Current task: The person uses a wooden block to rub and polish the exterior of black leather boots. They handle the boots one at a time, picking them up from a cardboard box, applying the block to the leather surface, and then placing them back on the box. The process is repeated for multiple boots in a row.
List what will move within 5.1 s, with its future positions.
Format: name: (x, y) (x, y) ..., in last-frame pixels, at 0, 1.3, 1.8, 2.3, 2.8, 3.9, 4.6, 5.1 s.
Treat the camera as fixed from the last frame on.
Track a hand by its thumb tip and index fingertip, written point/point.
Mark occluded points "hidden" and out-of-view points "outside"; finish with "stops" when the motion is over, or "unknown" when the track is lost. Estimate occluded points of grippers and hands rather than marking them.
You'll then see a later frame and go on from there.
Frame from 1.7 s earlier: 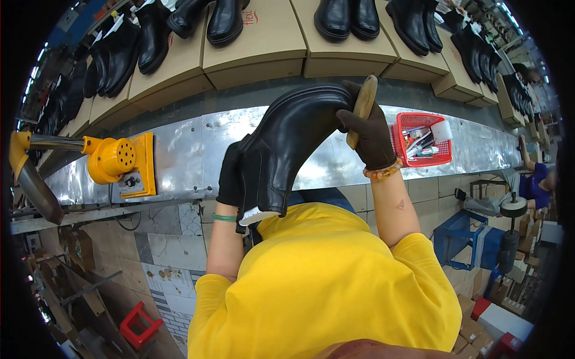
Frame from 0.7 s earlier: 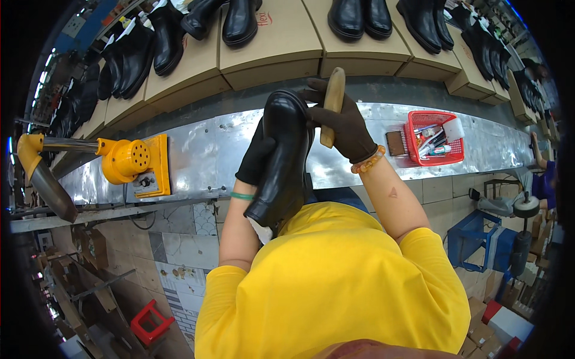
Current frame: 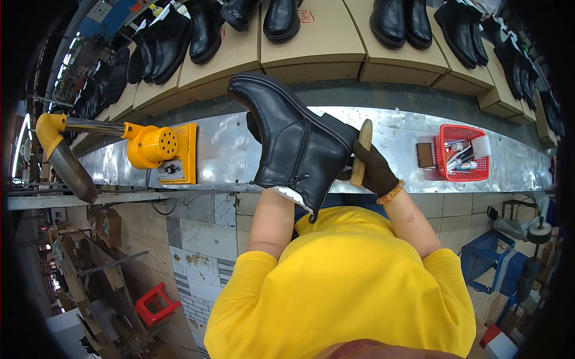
wooden polishing block: (361, 153) (372, 146) (373, 148) (376, 150) (375, 150) (387, 130) (363, 138) (360, 136)
black leather ankle boot: (296, 144) (351, 0) (351, 16) stops
black leather ankle boot: (239, 12) (239, 12) (239, 12) outside (250, 16) (325, 142) (304, 143) (266, 135)
left hand: (272, 130)/(291, 115) (318, 32)/(318, 30) (321, 55)/(312, 51) (276, 4)/(237, 4) (233, 38)/(226, 36) (279, 171)/(262, 141) (295, 151)/(284, 127) (295, 169)/(293, 154)
right hand: (355, 142)/(343, 129) (361, 140)/(359, 133) (363, 143)/(361, 136) (364, 146)/(363, 138) (364, 145)/(362, 138) (378, 143)/(363, 107) (346, 149)/(339, 118) (345, 139)/(345, 107)

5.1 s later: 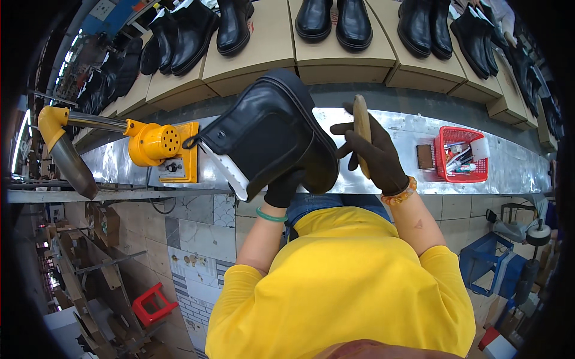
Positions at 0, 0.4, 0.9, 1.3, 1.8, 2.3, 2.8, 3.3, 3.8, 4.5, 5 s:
wooden polishing block: (362, 135) (362, 144) (368, 128) (379, 147) (369, 140) (368, 142) (369, 133) (377, 139) (379, 125) (406, 128) (324, 105)
black leather ankle boot: (270, 135) (274, 125) (287, 124) (294, 141) (284, 152) (280, 153) (296, 141) (304, 160) (315, 154) (324, 130) (318, 165)
left hand: (297, 168)/(296, 153) (288, 144)/(297, 130) (300, 145)/(300, 130) (226, 157)/(239, 140) (225, 164)/(236, 149) (224, 164)/(235, 149) (249, 158)/(260, 145) (285, 207)/(288, 187) (312, 215)/(314, 190) (296, 174)/(300, 152) (298, 217)/(307, 193)
right hand: (348, 137)/(348, 107) (350, 150)/(342, 137) (341, 152)/(350, 128) (372, 138)/(359, 118) (358, 140)/(350, 123) (359, 144)/(350, 114) (351, 148)/(355, 99) (383, 95)/(358, 86) (368, 99)/(362, 95) (414, 97)/(393, 96) (310, 105)/(311, 81)

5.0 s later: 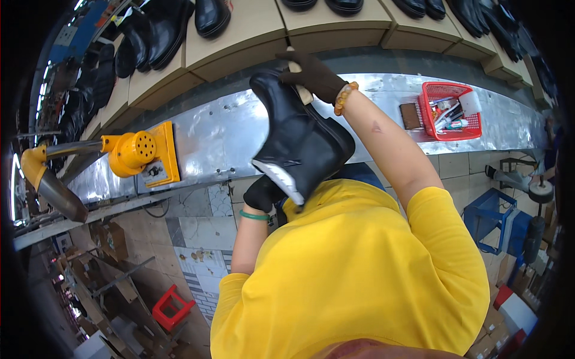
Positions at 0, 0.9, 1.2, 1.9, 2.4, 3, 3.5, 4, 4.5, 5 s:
wooden polishing block: (298, 76) (335, 77) (331, 83) (322, 78) (400, 104) (418, 120) (433, 127) (427, 163) (399, 158) (406, 136)
black leather ankle boot: (299, 139) (312, 139) (312, 136) (311, 138) (337, 122) (381, 108) (402, 118) (383, 130) (350, 126) (318, 68)
left hand: (291, 195)/(297, 169) (308, 143)/(301, 126) (314, 142)/(306, 126) (316, 140)/(309, 126) (326, 137)/(317, 111) (320, 135)/(335, 91) (332, 128)/(340, 88) (337, 127)/(291, 90) (330, 131)/(340, 126) (312, 93)/(303, 72)
right hand: (283, 79)/(281, 55) (327, 50)/(327, 67) (322, 56)/(322, 73) (299, 76)/(304, 77) (387, 90)/(382, 88) (408, 104)/(392, 96) (419, 123)/(410, 100) (417, 157)/(405, 139) (387, 167)/(380, 142) (396, 122)/(400, 118)

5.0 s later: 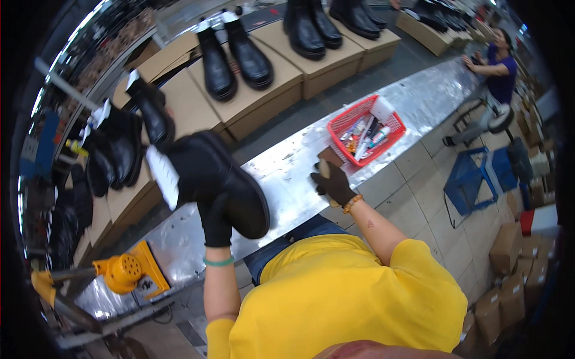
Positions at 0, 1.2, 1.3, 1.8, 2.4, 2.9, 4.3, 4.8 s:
black leather ankle boot: (211, 180) (186, 90) stops
left hand: (222, 197)/(211, 180) (233, 183)/(216, 173) (227, 184)/(218, 179) (229, 186)/(230, 192) (228, 186)/(230, 189) (227, 187)/(228, 193) (227, 191)/(227, 192) (226, 192)/(227, 195)

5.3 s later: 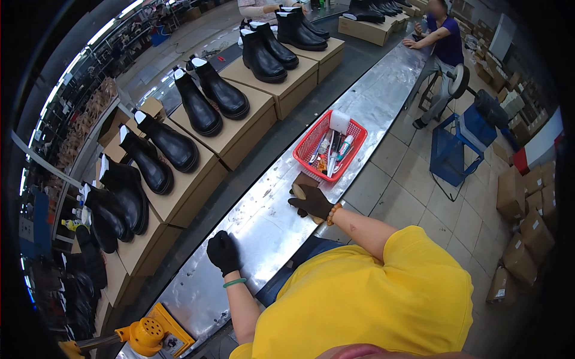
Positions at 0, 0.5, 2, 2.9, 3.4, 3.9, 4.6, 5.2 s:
wooden polishing block: (305, 203) (304, 201) (316, 198) (312, 198) (257, 212) (260, 225) (287, 222) (285, 201)
black leather ankle boot: (127, 194) (127, 194) (102, 227) (107, 257) (184, 265) (189, 282) (169, 326) (179, 316)
left hand: (224, 234)/(225, 235) (224, 234)/(224, 234) (114, 234)/(106, 239) (157, 307)/(159, 288) (241, 289)/(232, 280) (239, 283)/(222, 277) (195, 296)/(179, 294) (164, 289)/(149, 288)
right hand: (290, 202)/(291, 194) (290, 201)/(291, 194) (303, 197)/(303, 191) (298, 195)/(297, 189) (244, 202)/(238, 206) (242, 225)/(244, 223) (271, 227)/(270, 223) (280, 212)/(278, 202)

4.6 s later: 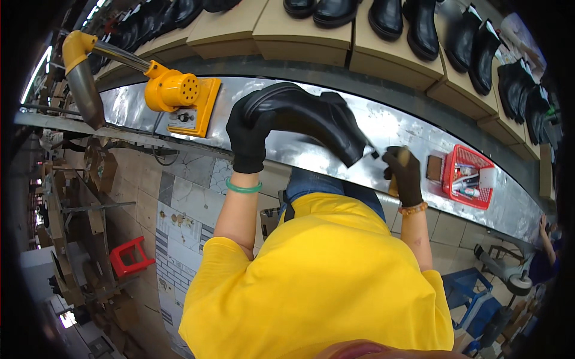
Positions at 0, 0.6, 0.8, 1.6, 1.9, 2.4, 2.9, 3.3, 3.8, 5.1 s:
wooden polishing block: (399, 171) (405, 155) (406, 153) (418, 111) (427, 127) (427, 149) (408, 161) (412, 149) (388, 180) (361, 161)
black leather ankle boot: (310, 117) (281, 118) (282, 116) (354, 129) (364, 141) (362, 142) (359, 135) (388, 125) (396, 127) (216, 130)
left hand: (271, 114)/(257, 96) (250, 77)/(235, 61) (255, 78)/(238, 59) (358, 132)/(351, 85) (334, 140)/(321, 105) (333, 146)/(331, 126) (338, 137)/(319, 90) (378, 127)/(354, 74) (381, 134)/(352, 72) (161, 151)/(176, 127)
right hand: (388, 156)/(387, 152) (392, 154)/(399, 147) (393, 153)/(397, 147) (401, 110)/(410, 87) (419, 119)/(422, 103) (426, 135)/(422, 132) (415, 146)/(399, 146) (412, 146)/(389, 142) (395, 156)/(380, 156) (355, 148)/(345, 153)

